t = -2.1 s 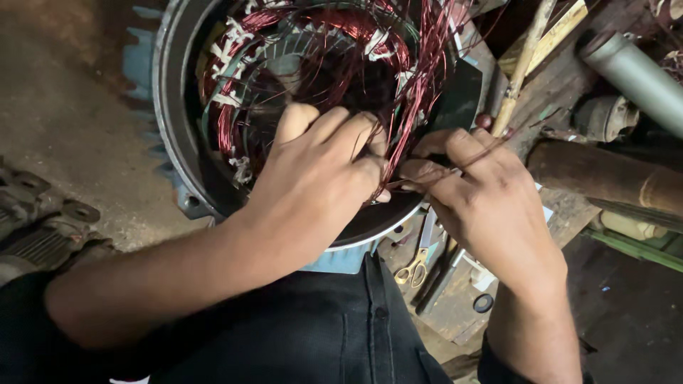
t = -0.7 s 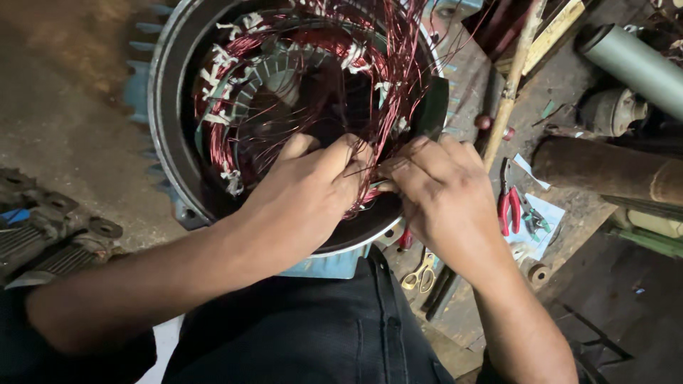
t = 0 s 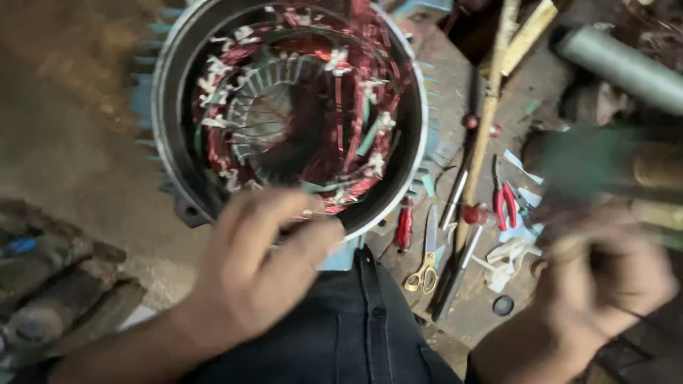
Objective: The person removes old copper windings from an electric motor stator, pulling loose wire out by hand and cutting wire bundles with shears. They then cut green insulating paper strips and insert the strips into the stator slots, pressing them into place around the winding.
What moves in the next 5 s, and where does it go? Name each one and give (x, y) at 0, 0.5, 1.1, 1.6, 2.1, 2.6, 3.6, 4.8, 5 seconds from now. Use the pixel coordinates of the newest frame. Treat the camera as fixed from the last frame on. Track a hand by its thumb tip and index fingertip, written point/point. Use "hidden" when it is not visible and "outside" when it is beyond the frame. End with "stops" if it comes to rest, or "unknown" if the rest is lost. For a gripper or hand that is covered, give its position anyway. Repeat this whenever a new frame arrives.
gold-handled scissors: (428, 257) (440, 274) (421, 288) (430, 326) (429, 314) (443, 312) (427, 265) stops
green insulating paper strip: (582, 171) (441, 280) (484, 278) (501, 290) (490, 307) (467, 312) (463, 275) hidden hidden
bunch of loose red copper wires: (361, 64) (361, 64) (361, 64) (361, 64) (361, 64) (361, 64) (361, 64) (366, 79) (364, 77)
left hand: (340, 257)/(347, 228) (425, 301)/(417, 286) (461, 300)/(479, 259) (482, 313)/(500, 262) (475, 333)/(495, 283) (446, 334)/(464, 298) (369, 298)/(374, 280) (334, 180)/(326, 170) (335, 177)/(326, 168)
right hand: (536, 229)/(538, 226) (435, 295)/(447, 282) (413, 291)/(406, 291) outside/(397, 341) (404, 370)/(394, 345) (419, 348)/(402, 323) (450, 280)/(452, 271) (397, 181)/(394, 168) (393, 179)/(385, 166)

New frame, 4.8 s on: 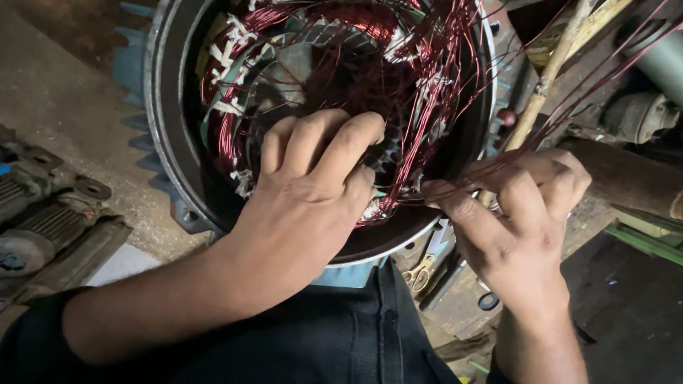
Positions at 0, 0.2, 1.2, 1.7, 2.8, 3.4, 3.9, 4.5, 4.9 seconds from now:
green insulating paper strip: hidden hidden (495, 135) (502, 139) (457, 162) (442, 172) (477, 166) (565, 177) (546, 180)
bunch of loose red copper wires: (438, 85) (437, 83) (434, 92) (438, 92) (434, 100) (436, 96) (351, 122) stops
left hand: (363, 193)/(355, 178) (365, 190)/(355, 176) (365, 196)/(355, 183) (372, 215)/(368, 190) (359, 216)/(356, 193) (355, 222)/(365, 197) (359, 206)/(377, 185) (356, 224)/(363, 194) (355, 226)/(377, 211)
right hand: (435, 202)/(437, 189) (432, 200)/(428, 186) (424, 198)/(416, 185) (429, 201)/(415, 183) (445, 207)/(424, 180) (449, 205)/(427, 175) (516, 150)/(512, 153) (553, 199)/(567, 194) (506, 193)/(502, 172)

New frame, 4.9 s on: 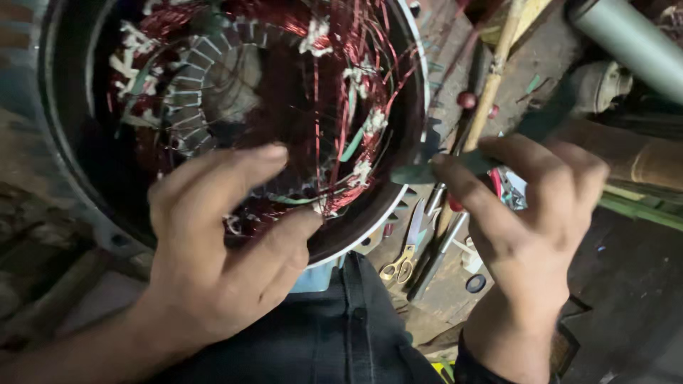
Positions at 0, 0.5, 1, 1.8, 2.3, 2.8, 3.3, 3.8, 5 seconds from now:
green insulating paper strip: (486, 158) (424, 219) (351, 263) (431, 212) (407, 161) (391, 139) (390, 144) (370, 146) (344, 169)
left hand: (295, 228)/(310, 210) (366, 232)/(371, 194) (322, 226)/(315, 199) (395, 210)/(505, 192) (423, 124)/(457, 133) (448, 100)/(437, 91) (447, 86)/(462, 87) (430, 88)/(443, 87) (349, 156)/(368, 158)
right hand: (450, 176)/(441, 154) (452, 232)/(439, 203) (417, 330)/(466, 314) (417, 234)/(421, 235) (386, 187)/(400, 196) (383, 174)/(395, 176) (386, 181)/(397, 187) (375, 173)/(389, 176) (338, 189)/(349, 204)

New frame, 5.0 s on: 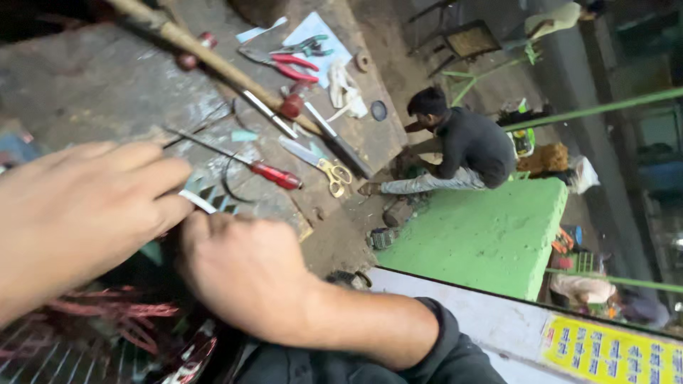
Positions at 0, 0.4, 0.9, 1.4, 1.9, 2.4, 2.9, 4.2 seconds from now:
green insulating paper strip: (174, 237) (180, 222) (183, 214) (182, 206) (182, 198) (181, 190) (171, 202) (183, 204)
left hand: (163, 229)/(174, 209) (151, 223)/(163, 212) (137, 219)/(157, 199) (123, 218)/(145, 208) (147, 226)/(160, 218) (161, 180)/(160, 171) (161, 192)/(159, 178) (167, 186)/(165, 174)
right hand: (190, 249)/(211, 240) (183, 253)/(212, 250) (212, 269)/(194, 252) (193, 272)/(197, 256) (202, 276)/(193, 264) (227, 227)/(188, 230) (216, 240)/(177, 242) (224, 255)/(187, 253)

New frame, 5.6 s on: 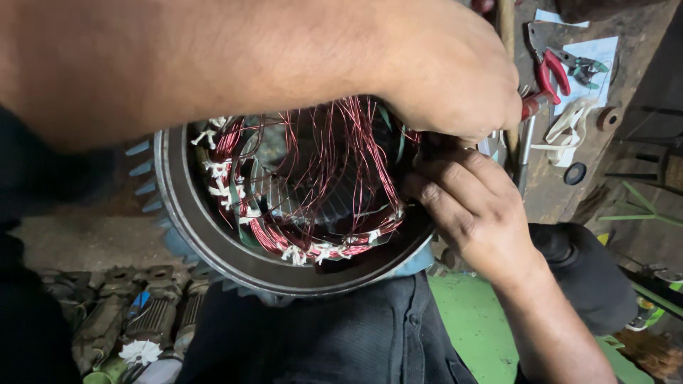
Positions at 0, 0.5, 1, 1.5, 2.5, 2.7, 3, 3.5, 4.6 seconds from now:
green insulating paper strip: (443, 144) (476, 113) (502, 88) (497, 92) (488, 98) stops
bunch of loose red copper wires: (352, 126) (352, 126) (352, 126) (352, 126) (321, 108) (315, 104) (305, 98) stops
left hand: (451, 122)/(458, 113) (418, 212)/(424, 191) (454, 286)/(464, 250) (427, 208)/(424, 183) unknown
right hand: (426, 209)/(410, 178) (476, 189)/(468, 179) (518, 114)/(511, 105) (486, 130)/(481, 120) (456, 123)/(448, 103) (459, 113)/(454, 101) (482, 115)/(461, 114) (489, 118)/(451, 111) (497, 111)/(472, 112)

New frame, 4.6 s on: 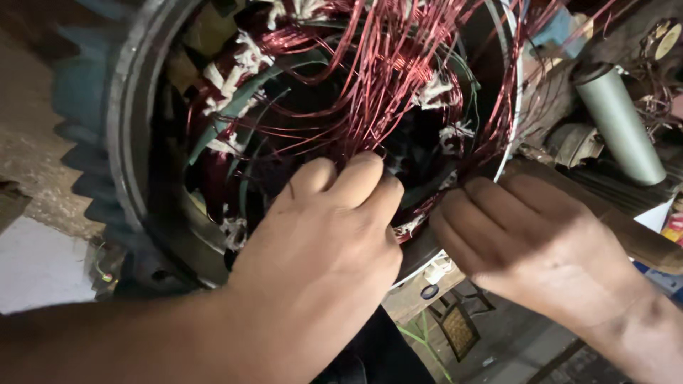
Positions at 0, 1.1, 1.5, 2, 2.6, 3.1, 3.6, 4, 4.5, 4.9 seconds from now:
gold-handled scissors: (384, 287) (384, 287) (384, 287) (384, 287) (384, 287) (384, 287) (374, 280) (393, 361) (388, 302) (397, 290)
left hand: (375, 263)/(358, 263) (356, 275)/(362, 238) (360, 292)/(383, 249) (366, 285)/(365, 260) (244, 353)/(247, 351) (237, 337)/(250, 339) (144, 288)/(142, 291) (206, 341)/(240, 345) (230, 319)/(264, 300) (228, 307)/(267, 288)
right hand: (482, 232)/(467, 218) (520, 230)/(493, 202) (400, 268)/(411, 222) (408, 269)/(412, 222) (368, 236)/(389, 220) (366, 269)/(388, 256) (356, 281)/(369, 285) (344, 378)/(334, 371) (351, 330)/(336, 369) (362, 317)/(352, 368)

